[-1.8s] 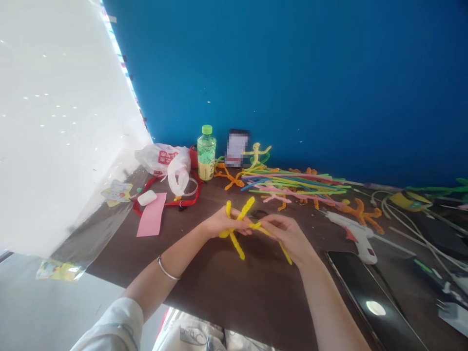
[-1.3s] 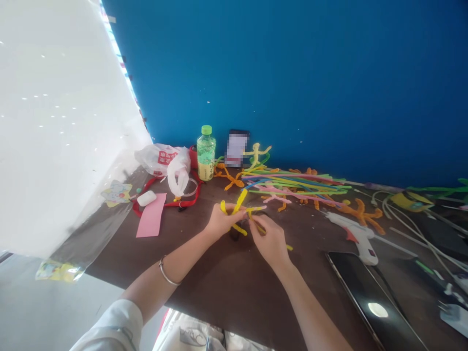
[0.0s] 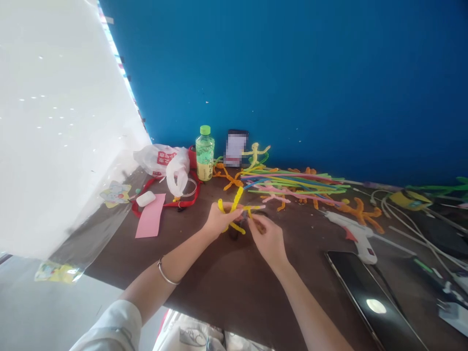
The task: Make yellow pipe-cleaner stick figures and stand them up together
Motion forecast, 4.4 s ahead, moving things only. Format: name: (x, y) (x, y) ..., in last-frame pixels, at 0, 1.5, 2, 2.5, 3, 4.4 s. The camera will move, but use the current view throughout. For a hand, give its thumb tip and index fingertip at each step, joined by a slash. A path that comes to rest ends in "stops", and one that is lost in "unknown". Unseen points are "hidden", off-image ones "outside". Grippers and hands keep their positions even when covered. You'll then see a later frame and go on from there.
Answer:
left hand: (244, 209)/(242, 208) (247, 213)/(246, 213) (249, 218)/(247, 218) (244, 214)/(244, 217) (246, 212)/(244, 212) (246, 210)/(243, 210)
right hand: (249, 219)/(246, 217) (254, 220)/(249, 219) (261, 219)/(256, 219) (256, 216)/(251, 220) (257, 221)/(251, 218) (258, 220)/(253, 216)

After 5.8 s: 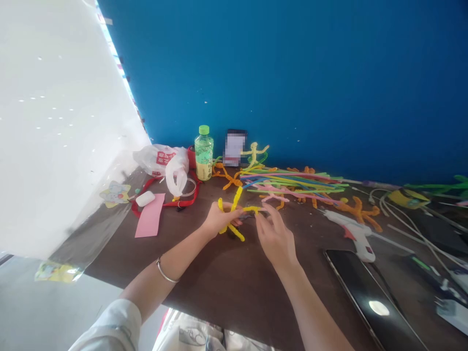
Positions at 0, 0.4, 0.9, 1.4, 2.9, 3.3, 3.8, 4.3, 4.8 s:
yellow pipe-cleaner stick figure: (231, 214) (231, 204) (224, 203) (221, 213) (220, 210) (219, 205) (220, 214) (218, 205) (217, 211)
left hand: (246, 210)/(243, 210) (225, 196)/(239, 197) (244, 211)/(245, 204) (243, 211)/(241, 209) (243, 212)/(238, 211) (244, 219)/(238, 214) (242, 210)/(237, 210) (245, 218)/(236, 213) (243, 212)/(235, 212)
right hand: (260, 220)/(255, 216) (257, 216)/(255, 218) (256, 220)/(251, 219) (251, 222)/(245, 216) (253, 220)/(248, 218) (254, 217)/(252, 216) (245, 220)/(242, 219) (255, 217)/(253, 216) (245, 218)/(241, 223)

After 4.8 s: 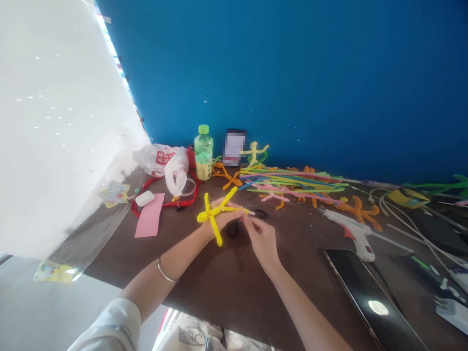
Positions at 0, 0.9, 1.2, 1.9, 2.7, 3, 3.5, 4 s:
left hand: (243, 211)/(235, 211) (240, 213)/(232, 211) (243, 212)/(233, 212) (242, 215)/(232, 214) (240, 208)/(230, 208) (241, 211)/(232, 211) (240, 209)/(231, 209) (245, 215)/(245, 210)
right hand: (245, 218)/(241, 222) (255, 216)/(252, 216) (243, 221)/(239, 223) (254, 218)/(251, 217) (244, 222)/(241, 224) (250, 220)/(247, 222) (255, 217)/(252, 207) (246, 217)/(244, 217)

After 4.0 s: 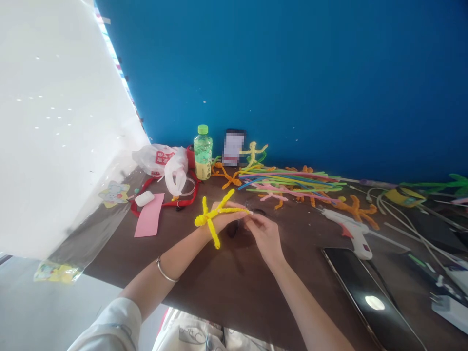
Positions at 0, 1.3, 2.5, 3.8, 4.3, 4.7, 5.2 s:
right hand: (245, 216)/(243, 216) (244, 216)/(243, 226) (254, 212)/(255, 226) (250, 214)/(252, 222) (243, 219)/(243, 226) (255, 219)/(249, 218) (253, 212)/(253, 223)

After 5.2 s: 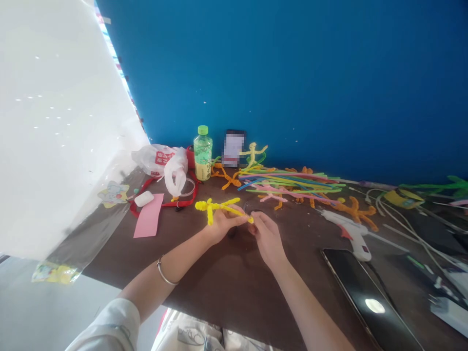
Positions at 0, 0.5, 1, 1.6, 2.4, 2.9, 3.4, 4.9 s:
yellow pipe-cleaner stick figure: (217, 207) (216, 211) (215, 218) (214, 212) (219, 203) (215, 219) (216, 206) (220, 209)
right hand: (252, 213)/(252, 224) (244, 217)/(246, 227) (249, 221)/(245, 221) (249, 216)/(248, 221) (253, 223)/(247, 222) (251, 216)/(249, 220) (253, 221)/(248, 220) (249, 227)/(251, 234)

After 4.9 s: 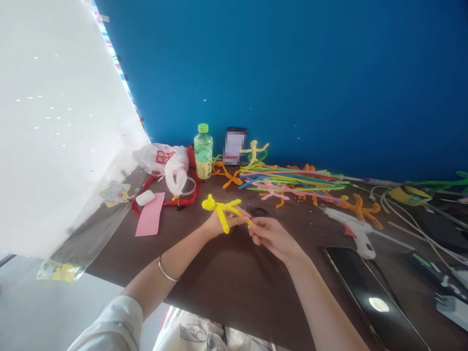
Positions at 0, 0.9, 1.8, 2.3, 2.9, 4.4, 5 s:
yellow pipe-cleaner stick figure: (221, 208) (221, 196) (219, 200) (224, 211) (223, 229) (258, 195) (260, 196)
left hand: (249, 219)/(249, 217) (247, 212)/(245, 213) (247, 210)/(249, 211) (248, 213)/(250, 213) (252, 235)/(257, 232) (243, 214)/(246, 209) (240, 223)/(245, 211)
right hand: (250, 225)/(252, 232) (257, 225)/(245, 217) (256, 217)/(251, 212) (254, 213)/(256, 210) (254, 224)/(249, 222) (258, 212)/(254, 204) (262, 211)/(258, 206)

